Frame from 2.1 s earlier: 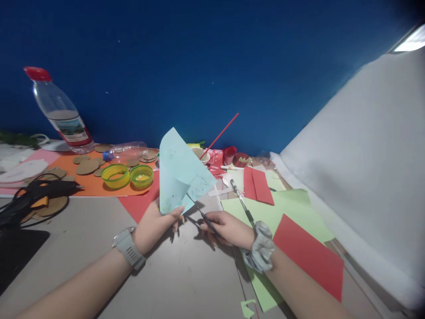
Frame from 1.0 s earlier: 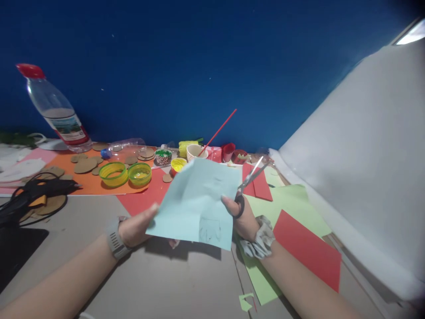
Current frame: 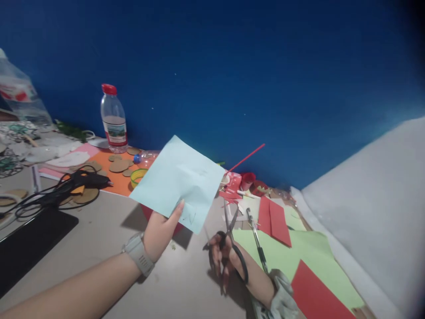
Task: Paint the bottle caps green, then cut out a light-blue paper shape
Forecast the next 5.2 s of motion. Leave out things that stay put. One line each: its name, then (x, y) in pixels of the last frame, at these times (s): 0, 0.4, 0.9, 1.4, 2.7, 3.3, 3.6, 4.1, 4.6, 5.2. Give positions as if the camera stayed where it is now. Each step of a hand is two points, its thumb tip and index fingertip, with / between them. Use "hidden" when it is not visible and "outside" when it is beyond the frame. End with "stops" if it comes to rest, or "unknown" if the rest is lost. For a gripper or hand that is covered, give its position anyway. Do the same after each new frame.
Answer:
black-handled scissors: (243, 254) (223, 259) (229, 260) (230, 263) (222, 252) (220, 251) (220, 253) (220, 253) (220, 252) (223, 259)
large light-blue paper sheet: (181, 182) (193, 189) (200, 199) (203, 200) (199, 206) (198, 207) (202, 211) (197, 210) (197, 212) (196, 214)
left hand: (185, 202)/(183, 192) (189, 206)/(191, 199) (197, 216)/(196, 205) (199, 225)/(199, 215) (201, 222)/(203, 213) (202, 226)/(202, 224) (205, 229)/(204, 229) (206, 234)/(204, 232) unknown

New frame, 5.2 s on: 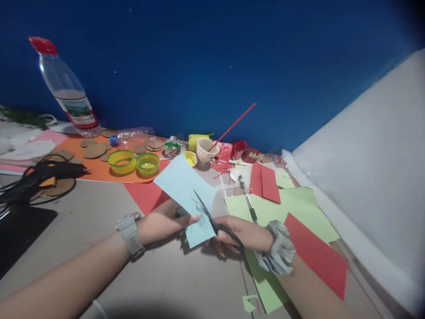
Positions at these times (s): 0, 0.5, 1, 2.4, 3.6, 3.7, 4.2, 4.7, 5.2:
black-handled scissors: (214, 225) (213, 228) (213, 227) (308, 201) (242, 171) (254, 167) (340, 188) (265, 229) (270, 240)
large light-blue paper sheet: (185, 189) (184, 196) (185, 197) (200, 209) (198, 163) (203, 161) (288, 196) (292, 193) (292, 193)
small light-blue paper piece with drawing: hidden hidden hidden hidden (207, 226) (206, 225) (204, 208) (202, 201) (203, 202)
left hand: (200, 214)/(201, 212) (200, 224)/(204, 224) (201, 225)/(202, 225) (206, 291)/(216, 290) (205, 209)/(197, 223) (204, 210)/(196, 223) (202, 203)/(199, 212) (204, 205)/(203, 201) (204, 206)/(203, 203)
right hand: (217, 232)/(214, 243) (214, 236)/(215, 244) (212, 236)/(219, 243) (366, 207)/(307, 232) (227, 172)/(234, 172) (236, 171)/(244, 170) (311, 184)/(323, 184) (256, 224)/(249, 214) (255, 242)/(247, 217)

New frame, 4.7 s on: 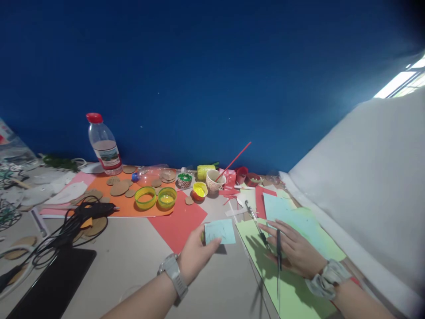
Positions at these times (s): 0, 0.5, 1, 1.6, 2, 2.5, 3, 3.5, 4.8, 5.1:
black-handled scissors: (279, 255) (285, 266) (283, 270) (288, 269) (283, 257) (230, 226) (227, 245) (218, 242) stops
small light-blue paper piece with drawing: (220, 232) (222, 233) (222, 235) (221, 234) (219, 231) (195, 214) (204, 221) (199, 224) stops
left hand: (224, 236)/(220, 231) (223, 237)/(221, 233) (225, 238)/(221, 237) (223, 238)/(220, 233) (226, 237)/(220, 231) (199, 213)/(197, 213) (209, 222)/(207, 226) (206, 226)/(206, 236) (206, 227)/(204, 243) (206, 227)/(204, 244)
right hand: (269, 250)/(262, 240) (272, 269)/(261, 245) (270, 268)/(264, 249) (277, 267)/(268, 248) (273, 257)/(264, 238) (230, 226)/(214, 235) (230, 255)/(217, 258) (223, 250)/(208, 254) (223, 250)/(221, 264) (222, 251)/(221, 264)

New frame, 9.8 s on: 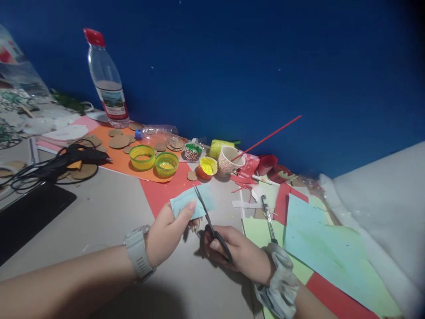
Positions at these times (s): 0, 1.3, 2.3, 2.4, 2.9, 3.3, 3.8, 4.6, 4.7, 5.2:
left hand: (196, 200)/(193, 223) (194, 201)/(187, 225) (193, 197)/(195, 215) (194, 197)/(195, 215) (194, 197)/(195, 216) (194, 197)/(194, 217) (193, 198)/(193, 217) (193, 198)/(192, 217) (193, 197)/(192, 216) (193, 197)/(195, 213)

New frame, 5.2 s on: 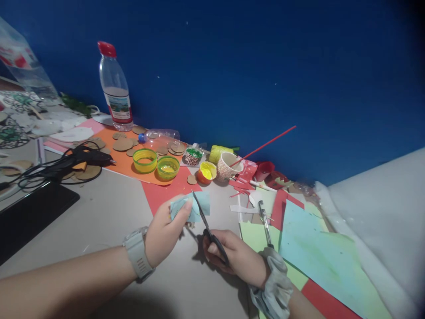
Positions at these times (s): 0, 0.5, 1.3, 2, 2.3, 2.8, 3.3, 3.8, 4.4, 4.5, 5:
small light-blue paper piece with drawing: (191, 206) (190, 207) (191, 208) (196, 215) (196, 211) (191, 202) (187, 200) (185, 200) stops
left hand: (193, 200)/(194, 215) (193, 199)/(196, 214) (195, 200)/(196, 217) (202, 209)/(196, 228) (203, 211)/(199, 219) (195, 203)/(195, 215) (196, 202)/(194, 221) (195, 204)/(193, 224) (195, 207)/(194, 228) stops
right hand: (205, 245)/(210, 256) (205, 245)/(211, 256) (206, 245)/(209, 256) (211, 241)/(208, 253) (214, 237)/(209, 248) (213, 237)/(207, 250) (210, 242)/(206, 255) (210, 244)/(206, 256) stops

